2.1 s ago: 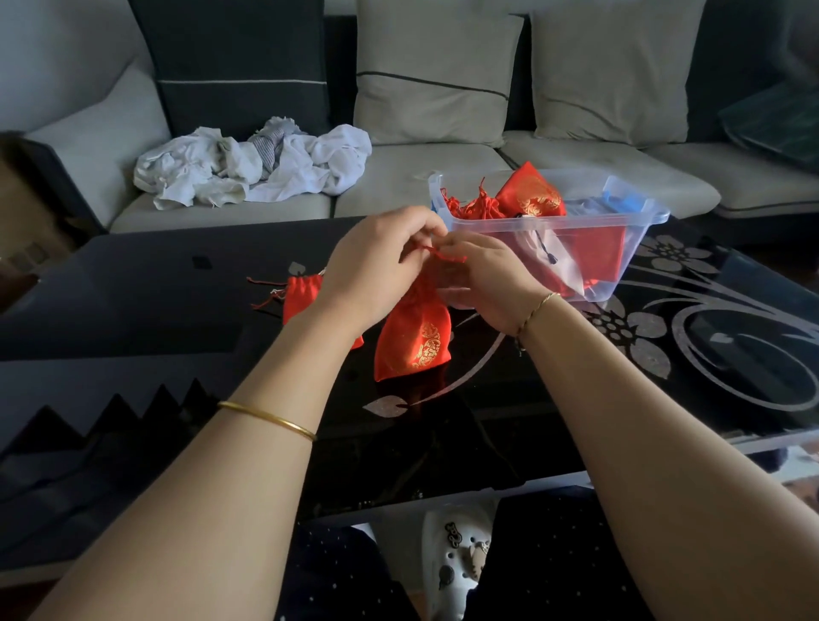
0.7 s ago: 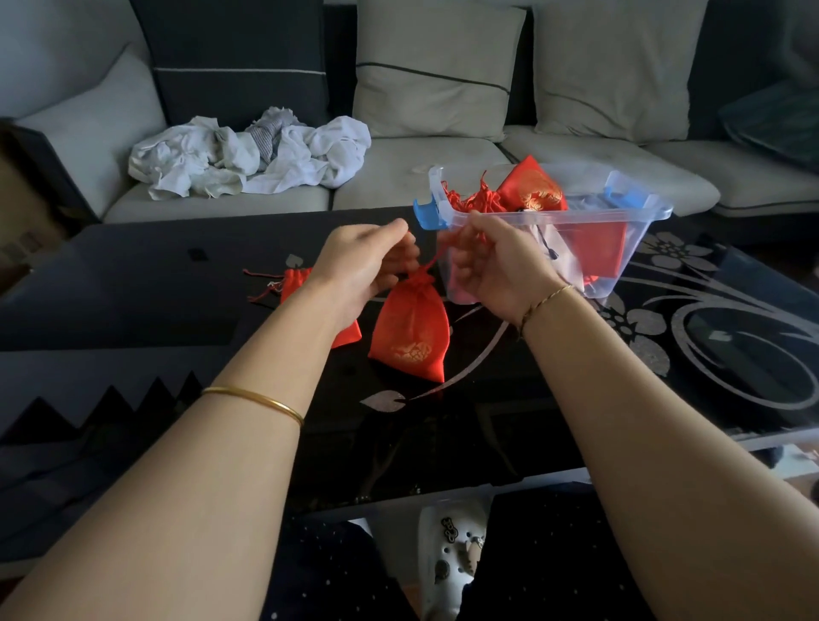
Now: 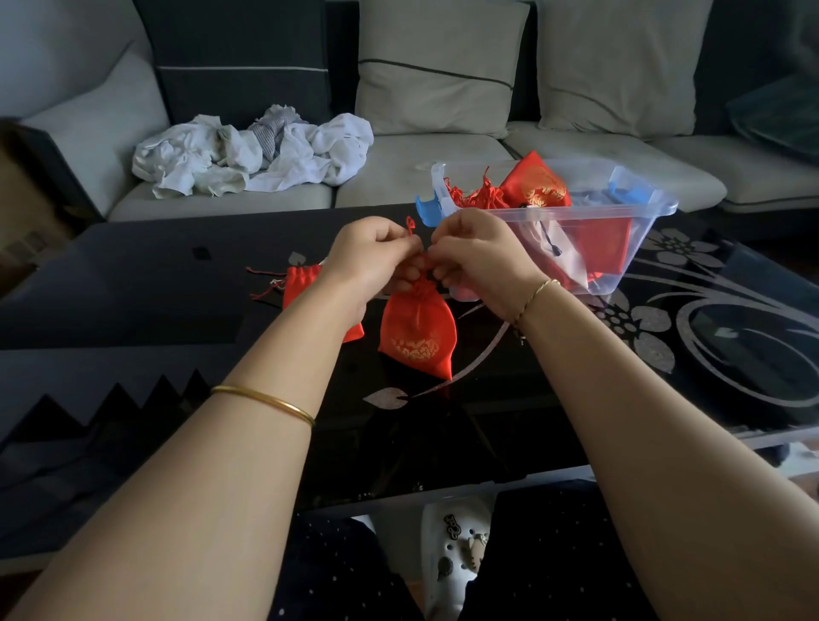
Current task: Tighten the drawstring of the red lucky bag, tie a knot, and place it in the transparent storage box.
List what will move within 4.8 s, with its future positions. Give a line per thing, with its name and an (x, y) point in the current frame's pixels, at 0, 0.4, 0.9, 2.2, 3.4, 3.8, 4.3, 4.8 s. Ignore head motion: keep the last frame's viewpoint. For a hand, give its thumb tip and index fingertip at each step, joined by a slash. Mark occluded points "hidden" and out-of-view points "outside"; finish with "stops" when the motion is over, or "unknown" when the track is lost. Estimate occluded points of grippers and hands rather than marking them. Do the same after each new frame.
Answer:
red drawstring bag with gold emblem: (417, 328) (413, 326) (411, 317) (422, 320) (446, 293) (528, 169) (502, 193) (502, 193)
red drawstring bag with gold emblem: (307, 294) (307, 294) (307, 294) (307, 294) (307, 294) (307, 294) (307, 294) (358, 323)
left hand: (416, 241)/(419, 248) (407, 238)/(409, 245) (401, 240)/(406, 236) (424, 252)/(423, 245) (441, 225)/(450, 238) (431, 183)/(446, 178) (379, 282)/(373, 275) (399, 358)/(396, 366)
right hand: (433, 251)/(434, 244) (412, 256)/(412, 247) (417, 245)/(411, 253) (428, 255)/(431, 260) (466, 290)/(470, 289) (543, 165)/(543, 168) (537, 221)/(511, 224) (402, 319)/(398, 327)

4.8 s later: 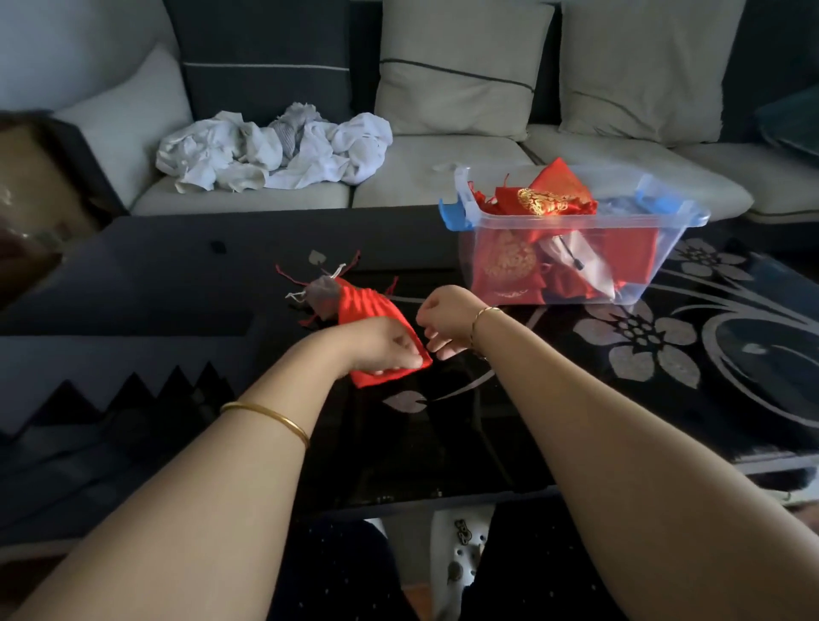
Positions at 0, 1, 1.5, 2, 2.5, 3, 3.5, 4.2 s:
red drawstring bag with gold emblem: (381, 327) (430, 344) (436, 329) (414, 332) (422, 321) (437, 301) (437, 307) (441, 325)
left hand: (418, 361)/(415, 370) (416, 308)/(424, 276) (414, 291)/(418, 256) (375, 250)/(374, 244) (354, 245)/(360, 244) (323, 241)/(327, 247) (397, 187)/(402, 205) (451, 212)/(464, 222)
right hand: (421, 322)/(417, 331) (487, 297)/(463, 277) (480, 305)/(475, 304) (486, 290)/(471, 289) (498, 267)/(505, 285) (520, 248)/(526, 258) (512, 189)/(501, 213) (468, 172)/(455, 208)

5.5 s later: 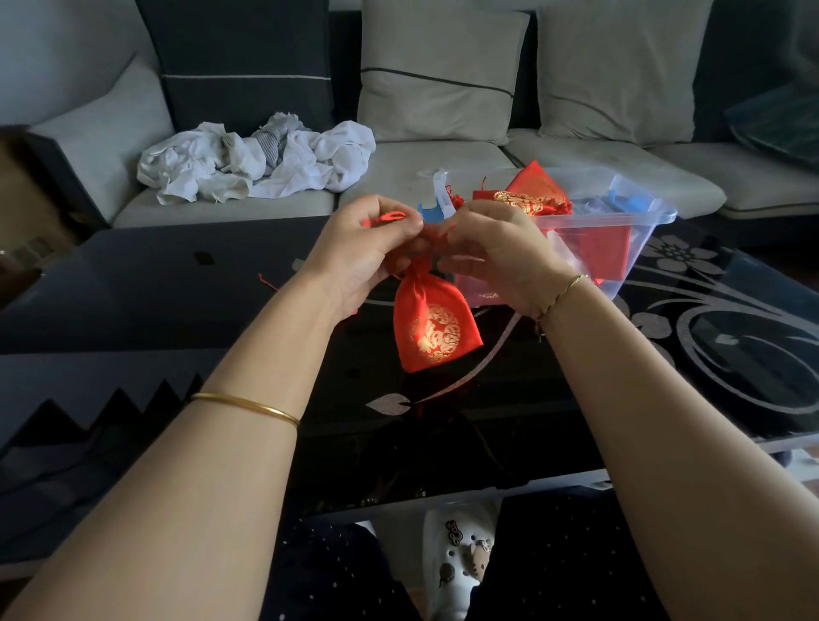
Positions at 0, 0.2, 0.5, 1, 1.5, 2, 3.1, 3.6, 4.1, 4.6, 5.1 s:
red drawstring bag with gold emblem: (433, 320) (420, 309) (417, 332) (419, 341) (418, 299) (419, 334) (409, 346) (391, 333) (405, 320) (450, 308) (505, 201)
left hand: (419, 224)/(417, 220) (425, 239)/(424, 229) (418, 240)/(435, 215) (412, 234)/(425, 224) (364, 226)/(363, 244) (420, 241)/(422, 258) (405, 249)/(412, 258) (393, 248)/(396, 222) (420, 250)/(417, 252) (405, 241)/(414, 247) (444, 183)/(455, 187)
right hand: (443, 231)/(445, 233) (452, 230)/(442, 229) (440, 245)/(423, 254) (446, 237)/(441, 261) (476, 226)/(483, 244) (481, 211)/(475, 232) (410, 269)/(412, 258) (418, 259)/(418, 257) (424, 256)/(421, 256) (450, 257)/(452, 268) (548, 185)/(548, 189)

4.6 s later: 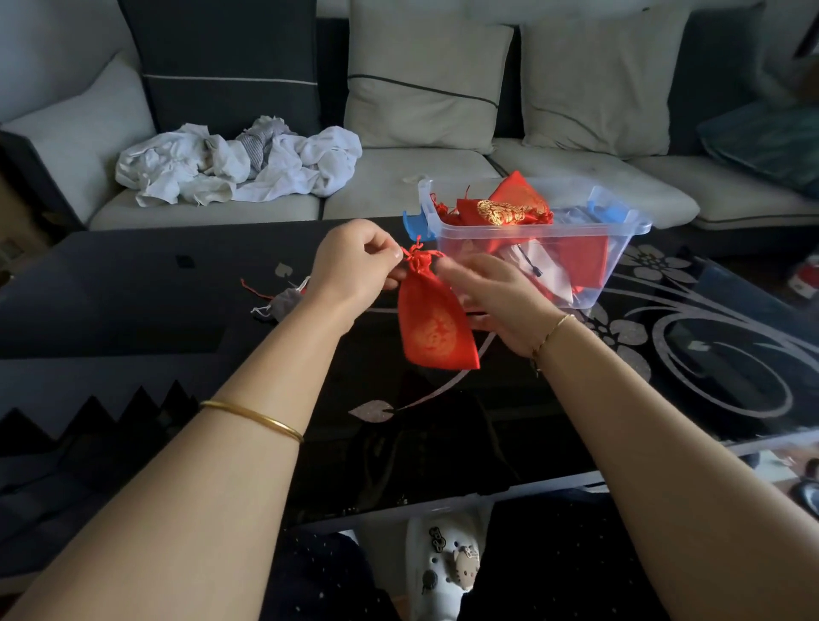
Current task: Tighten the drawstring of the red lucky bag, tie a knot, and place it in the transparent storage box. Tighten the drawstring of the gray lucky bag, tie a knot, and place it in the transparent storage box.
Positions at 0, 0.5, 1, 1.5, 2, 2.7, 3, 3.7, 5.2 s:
red drawstring bag with gold emblem: (434, 315) (488, 210) (526, 196) stops
small gray drawstring bag: (285, 303) (285, 303) (285, 303) (285, 303) (294, 304) (338, 276) (403, 300) (380, 337) (383, 299)
left hand: (389, 248)/(399, 254) (428, 191)/(439, 196) (366, 261)/(375, 247) (327, 343)/(303, 324) (292, 334)/(296, 318) (312, 276)/(314, 269) (386, 284)/(386, 264) (372, 291)/(381, 302) (343, 244)/(349, 262)
right hand: (434, 265)/(436, 275) (529, 196)/(529, 200) (534, 224)/(512, 207) (400, 290)/(385, 291) (395, 300)/(380, 303) (367, 274)/(362, 305) (393, 295)/(388, 284) (430, 312)/(419, 306) (444, 298)/(438, 309)

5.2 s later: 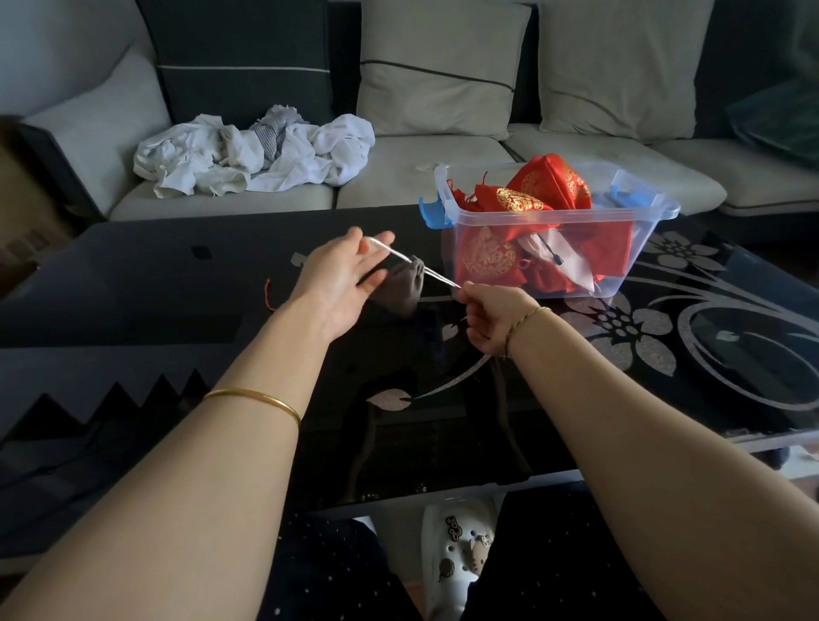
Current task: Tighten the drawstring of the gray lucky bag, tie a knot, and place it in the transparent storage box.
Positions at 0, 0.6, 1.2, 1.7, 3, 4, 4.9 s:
small gray drawstring bag: (399, 287) (429, 322) (435, 336) (430, 330) (402, 312) (402, 280) (426, 327)
left hand: (360, 232)/(366, 249) (401, 245)/(412, 266) (417, 278)/(423, 292) (407, 273)/(418, 281) (405, 256)/(416, 237) (400, 244)/(406, 238) (419, 284)/(425, 283)
right hand: (460, 287)/(455, 297) (458, 252)/(453, 268) (434, 286)/(413, 282) (424, 283)/(422, 280) (411, 273)/(400, 277) (436, 254)/(433, 267) (436, 258)/(429, 276)

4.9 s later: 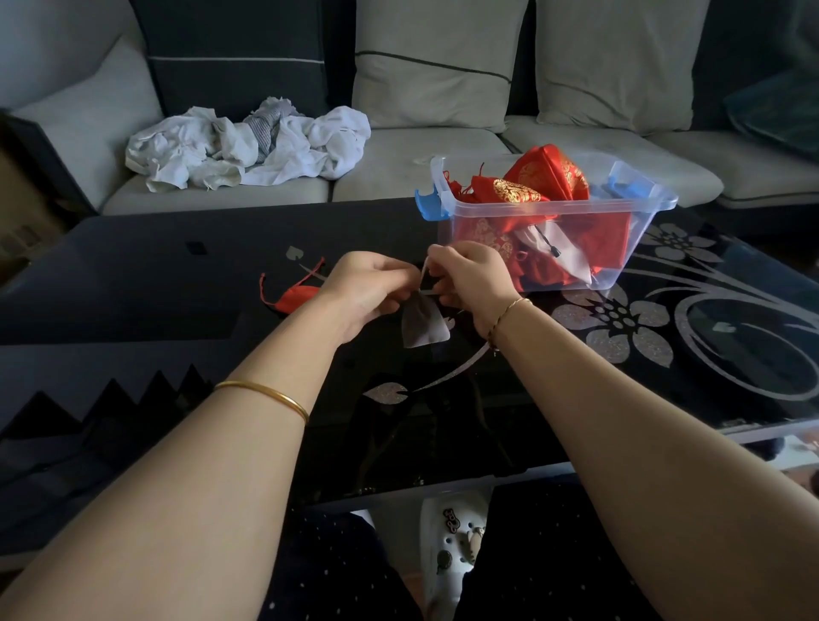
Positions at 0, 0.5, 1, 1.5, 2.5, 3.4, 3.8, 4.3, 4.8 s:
small gray drawstring bag: (424, 320) (407, 322) (397, 307) (415, 297) (401, 302) (413, 297) (412, 296) (437, 269) (497, 154)
left hand: (416, 277)/(422, 276) (405, 270)/(412, 276) (404, 254)/(402, 264) (405, 253)/(394, 220) (390, 252)/(399, 248) (379, 245)/(387, 257) (380, 238)/(390, 245) (419, 227)/(425, 227) (418, 234)/(419, 211)
right hand: (433, 251)/(426, 268) (419, 279)/(405, 278) (404, 273)/(408, 267) (415, 257)/(415, 259) (413, 264)/(401, 265) (423, 279)/(427, 263) (424, 284)/(430, 265) (433, 264)/(436, 258) (510, 160)/(508, 174)

